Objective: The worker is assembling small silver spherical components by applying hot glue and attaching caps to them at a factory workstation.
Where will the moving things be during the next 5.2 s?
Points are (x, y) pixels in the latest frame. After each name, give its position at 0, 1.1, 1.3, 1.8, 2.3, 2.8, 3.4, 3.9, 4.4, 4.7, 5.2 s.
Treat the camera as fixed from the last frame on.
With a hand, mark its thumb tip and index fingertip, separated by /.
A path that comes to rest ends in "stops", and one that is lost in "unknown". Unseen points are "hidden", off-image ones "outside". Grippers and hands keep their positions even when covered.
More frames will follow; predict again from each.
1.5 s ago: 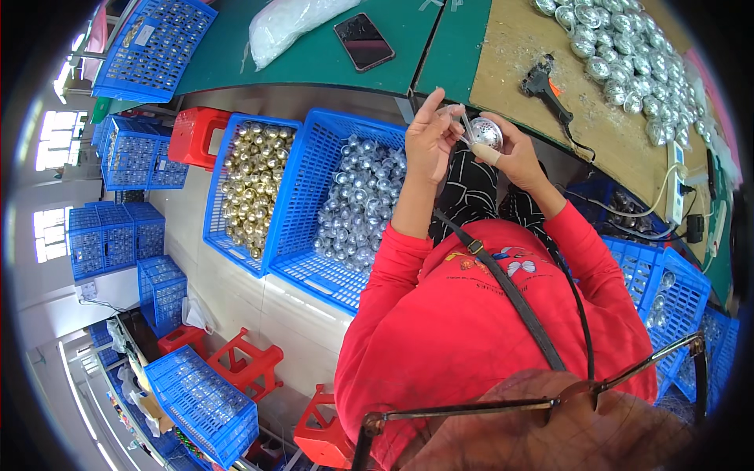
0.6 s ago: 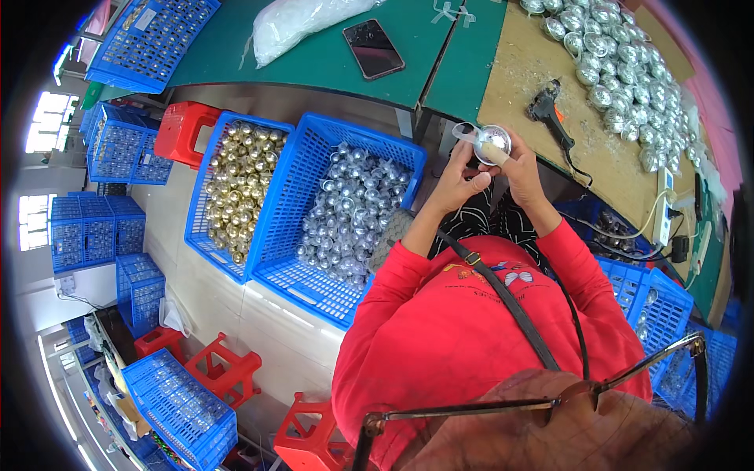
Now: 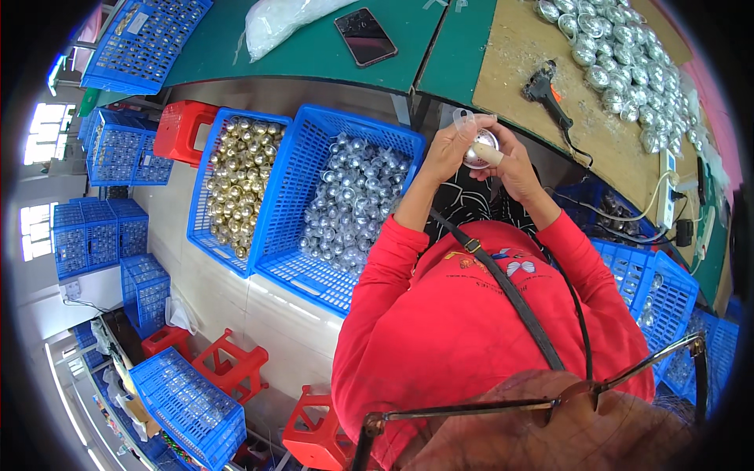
silver ball ornament with ribbon loop: (479, 148) (469, 152) (470, 151) (459, 145) (458, 137) (460, 137) (459, 137) (459, 139) stops
black hot glue gun with orange trigger: (544, 92) (544, 92) (544, 92) (543, 90) (538, 112) (518, 164) stops
left hand: (469, 125)/(490, 125) (461, 130)/(475, 131) (462, 127)/(475, 129) (449, 122)/(462, 121) (450, 115)/(462, 114) (454, 113)/(465, 115) (451, 114)/(463, 116) (453, 116)/(464, 116) stops
right hand: (483, 146)/(478, 124) (479, 161)/(480, 159) (480, 162)/(481, 159) (543, 103)/(561, 92) (533, 134)/(533, 126) (504, 179)/(513, 176) (501, 182)/(510, 182) (501, 180)/(506, 175) stops

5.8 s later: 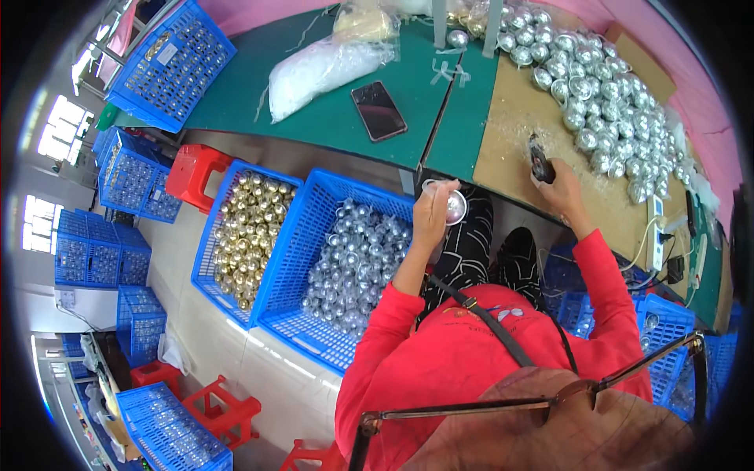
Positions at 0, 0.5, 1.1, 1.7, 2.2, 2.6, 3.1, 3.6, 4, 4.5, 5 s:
silver ball ornament with ribbon loop: (451, 207) (439, 194) (416, 193) (457, 199) (466, 210) (468, 213) (464, 212) (466, 219) (464, 221) stops
small sheer white ribbon bow: (459, 75) (459, 75) (467, 76) (463, 164) (468, 174) (470, 175) (485, 218) (468, 218) stops
left hand: (441, 188)/(452, 185) (423, 179)/(436, 177) (403, 177)/(418, 172) (446, 174)/(458, 169) (452, 186)/(463, 177) (456, 191)/(465, 181) (451, 191)/(461, 183) (459, 197)/(469, 192) (458, 198)/(468, 191) (456, 203)/(468, 197) (462, 230)/(469, 199)
right hand: (536, 176)/(548, 169) (485, 85)/(490, 78) (483, 79)/(484, 78) (480, 160)/(479, 157) (484, 183)/(477, 173) (480, 180)/(474, 177) (495, 218)/(492, 216) (480, 222)/(478, 219) (477, 221)/(475, 218) stops

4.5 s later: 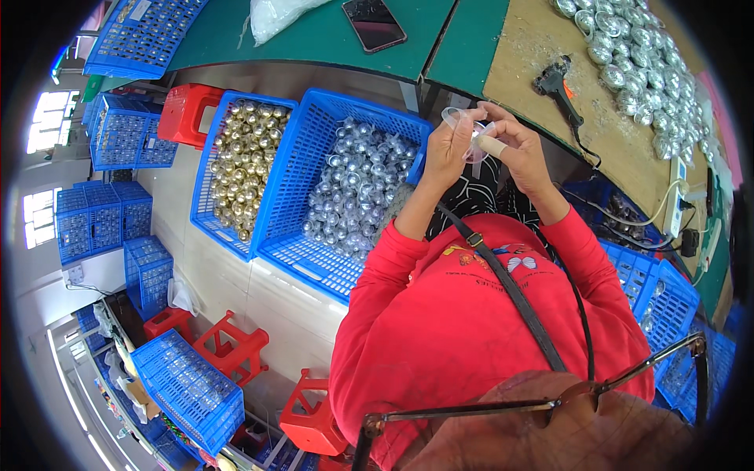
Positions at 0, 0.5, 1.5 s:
small sheer white ribbon bow: (477, 135) (474, 139) (472, 151)
left hand: (464, 119)/(478, 115) (470, 151)/(480, 117) (460, 156)/(454, 100)
right hand: (486, 143)/(484, 139) (485, 146)/(484, 142) (474, 170)/(480, 112)

